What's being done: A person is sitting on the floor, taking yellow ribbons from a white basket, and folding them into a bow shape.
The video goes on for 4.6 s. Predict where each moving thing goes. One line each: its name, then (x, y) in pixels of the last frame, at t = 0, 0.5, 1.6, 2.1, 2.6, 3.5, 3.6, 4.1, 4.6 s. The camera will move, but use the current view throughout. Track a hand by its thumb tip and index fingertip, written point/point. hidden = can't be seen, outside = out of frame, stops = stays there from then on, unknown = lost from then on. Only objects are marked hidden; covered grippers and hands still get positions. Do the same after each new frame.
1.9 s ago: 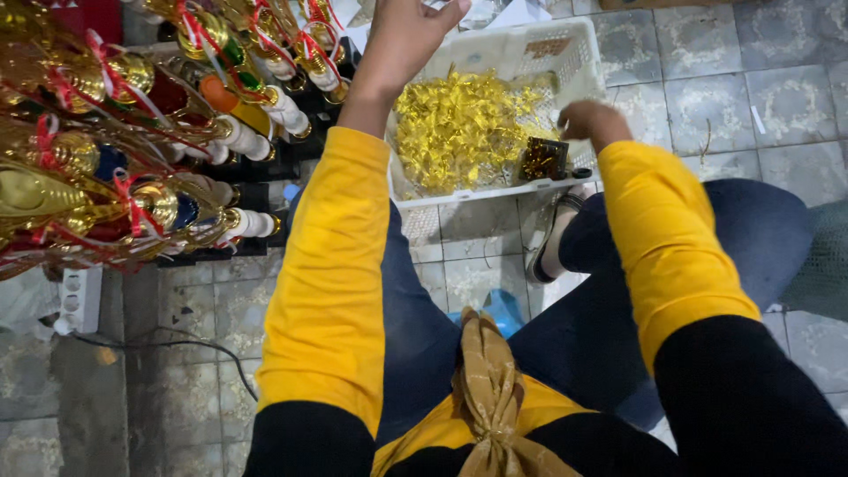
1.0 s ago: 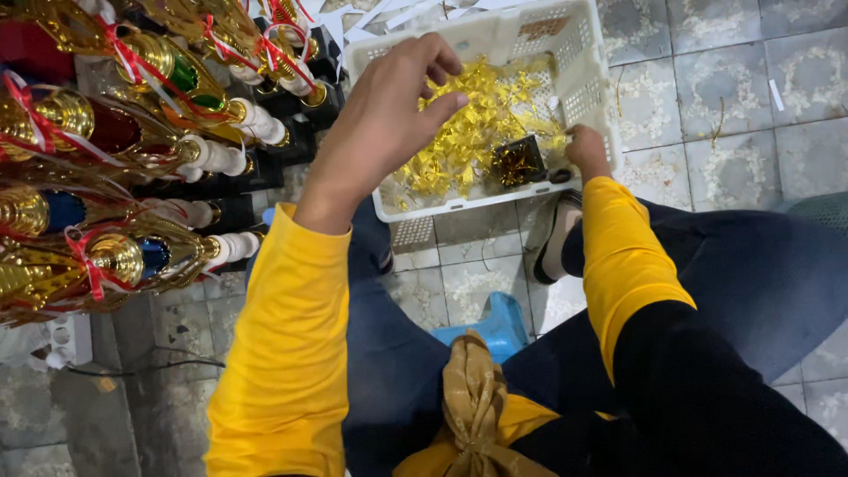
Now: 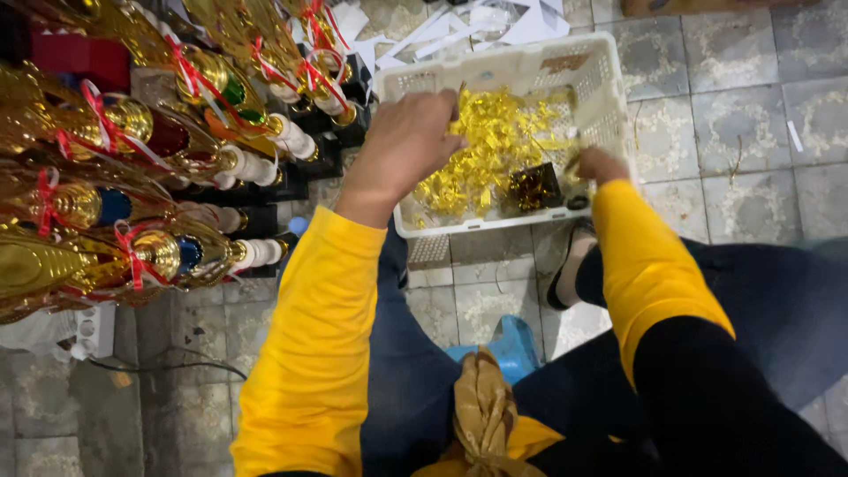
gold ribbon: (572, 163) (568, 139) (513, 9) (521, 27) (510, 11) outside outside outside outside
left hand: (460, 145)/(449, 129) (468, 152)/(459, 128) (499, 20)/(491, 37) (497, 33)/(503, 37) (498, 33)/(495, 7) (496, 17)/outside (493, 10)/outside (494, 16)/outside (497, 17)/outside
right hand: (572, 170)/(571, 161) (578, 151)/(578, 143) (563, 47)/(540, 29) outside/(540, 13) (525, 21)/outside (500, 25)/outside (497, 28)/outside (500, 15)/outside (500, 26)/outside

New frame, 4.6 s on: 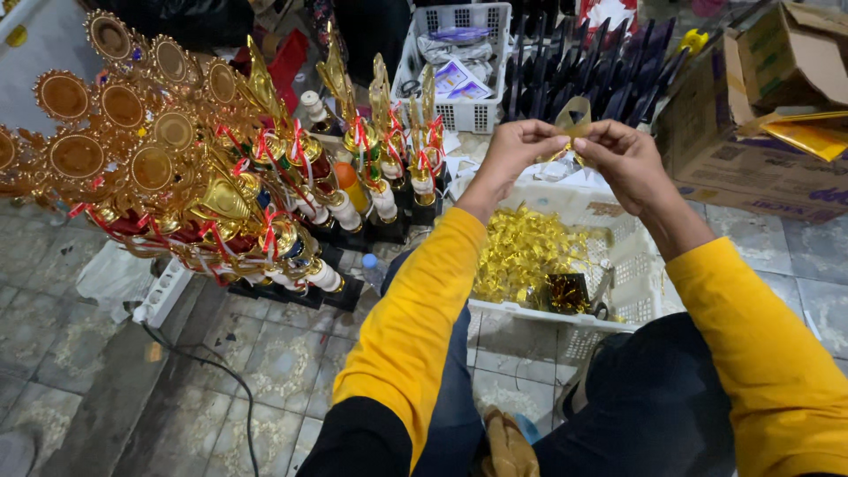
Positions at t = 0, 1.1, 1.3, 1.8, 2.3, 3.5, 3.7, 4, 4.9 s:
gold ribbon: (574, 125) (596, 148) (600, 147) (602, 156) (594, 149) (584, 149) (582, 152) (582, 144) (597, 152)
gold twist tie: hidden hidden hidden hidden hidden hidden hidden (655, 165) (621, 164)
left hand: (569, 142)/(562, 131) (595, 164)/(595, 160) (596, 163)/(595, 158) (597, 168)/(592, 154) (595, 156)/(592, 145) (585, 151)/(577, 142) (586, 156)/(576, 147) (581, 150)/(574, 145) (588, 147)/(591, 150)
right hand: (571, 145)/(576, 132) (607, 157)/(610, 119) (609, 157)/(612, 125) (613, 160)/(618, 128) (603, 223)/(596, 213) (573, 284)/(575, 281) (599, 269)/(603, 267) (650, 169)/(651, 170) (635, 170)/(621, 159)

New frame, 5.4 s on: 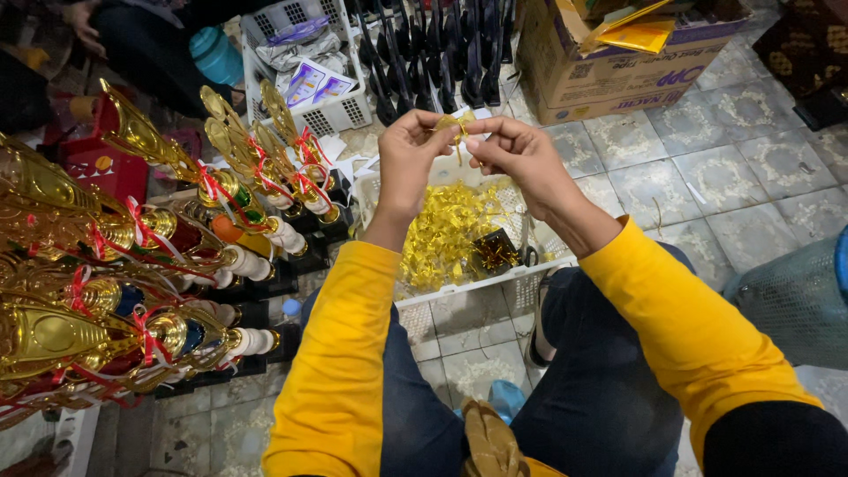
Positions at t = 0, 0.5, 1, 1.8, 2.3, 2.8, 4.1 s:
gold ribbon: (454, 126) (466, 124) (476, 113) (482, 124) (469, 157) (463, 127) (467, 128)
gold twist tie: (458, 147) (472, 143) (473, 139) (473, 151) (476, 180) (471, 151) (472, 152)
left hand: (460, 128)/(451, 120) (466, 131)/(459, 111) (456, 118)/(453, 107) (469, 126)/(470, 114) (475, 166)/(470, 163) (465, 132)/(452, 126) (464, 129)/(470, 119)
right hand: (467, 145)/(467, 127) (477, 144)/(472, 119) (480, 140)/(491, 112) (501, 128)/(498, 134) (478, 153)/(485, 146) (476, 147)/(472, 135) (483, 132)/(495, 125)

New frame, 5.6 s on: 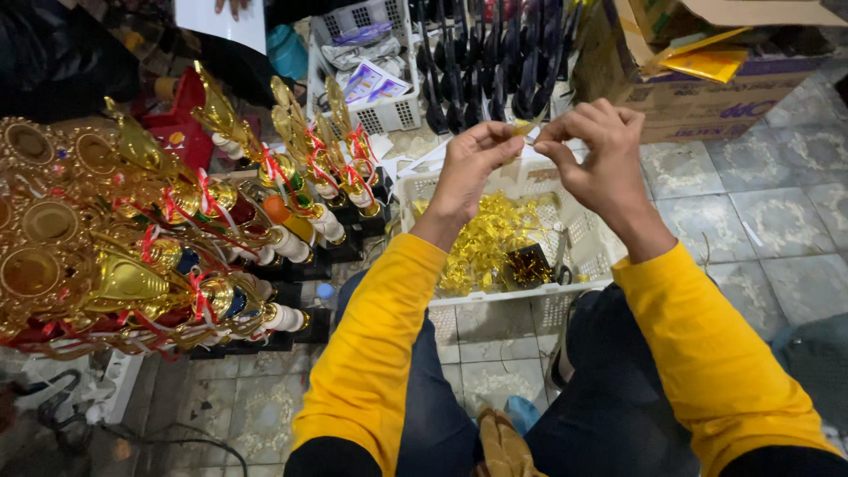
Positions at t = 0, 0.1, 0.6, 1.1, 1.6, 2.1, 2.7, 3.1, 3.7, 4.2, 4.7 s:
left hand: (522, 138)/(517, 131) (525, 142)/(520, 132) (529, 149)/(524, 139) (482, 197)/(510, 157) (511, 146)/(506, 147) (495, 156)/(500, 155) (506, 161)/(504, 142) (499, 150)/(500, 128) (502, 146)/(499, 137) (497, 118)/(507, 112) (518, 137)/(516, 118)
right hand: (534, 143)/(545, 143) (536, 146)/(544, 144) (538, 149)/(543, 141) (529, 149)/(536, 136) (534, 138)/(533, 146) (539, 140)/(540, 148) (518, 147)/(520, 156) (517, 147)/(516, 155) (517, 139)/(524, 140) (534, 120)/(530, 120) (535, 124)/(545, 93)

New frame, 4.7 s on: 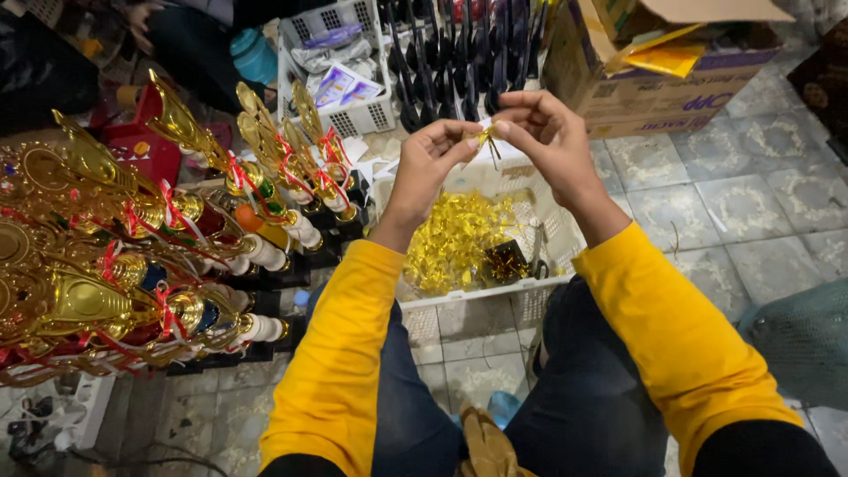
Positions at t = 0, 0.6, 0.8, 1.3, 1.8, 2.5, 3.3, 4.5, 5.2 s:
gold ribbon: (484, 134) (487, 144) (476, 142) (479, 148) (472, 154) hidden hidden hidden hidden
gold twist tie: (493, 148) (492, 165) (487, 163) (484, 169) hidden hidden hidden hidden hidden
left hand: (481, 141)/(479, 122) (477, 149)/(475, 118) (473, 150)/(471, 119) (473, 152)/(475, 127) (480, 155)/(483, 138) (418, 214)/(412, 198) (439, 230)/(431, 212) (435, 263)/(440, 249) (445, 225)/(438, 214)
right hand: (495, 128)/(504, 97) (483, 138)/(489, 124) (481, 148)/(486, 134) (487, 150)/(489, 138) (489, 151)/(488, 141) (501, 166)/(498, 144) (580, 344)/(591, 343) (529, 221)/(531, 226) (533, 158)/(523, 138)

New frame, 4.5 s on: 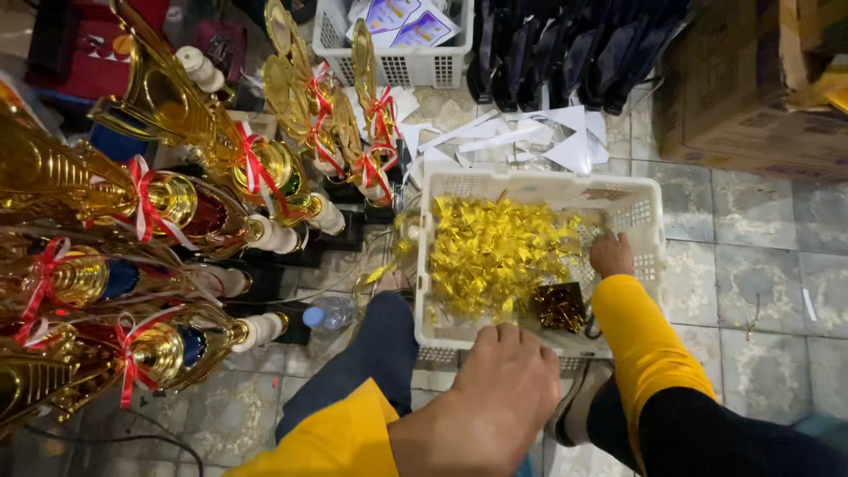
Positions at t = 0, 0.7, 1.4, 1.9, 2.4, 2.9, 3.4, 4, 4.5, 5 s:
gold ribbon: hidden (672, 218) (710, 288) (717, 287) (730, 271) (719, 249) (715, 246) (723, 255) (723, 281) (732, 287)
left hand: (526, 374)/(533, 349) (549, 318)/(536, 287) (674, 295)/(667, 297) (684, 288)/(690, 275) (716, 297)/(699, 257) (727, 285)/(702, 245) (721, 291)/(703, 257) (736, 299)/(720, 267) (712, 294)/(702, 259) (700, 294)/(682, 223)
right hand: (598, 248)/(597, 252) (682, 227)/(676, 192) (801, 301)/(742, 249) (754, 306)/(745, 289) (731, 289)/(742, 263) (699, 302)/(736, 241) (715, 293)/(764, 213) (730, 297)/(779, 216) (769, 340)/(822, 251) (783, 361)/(829, 296)

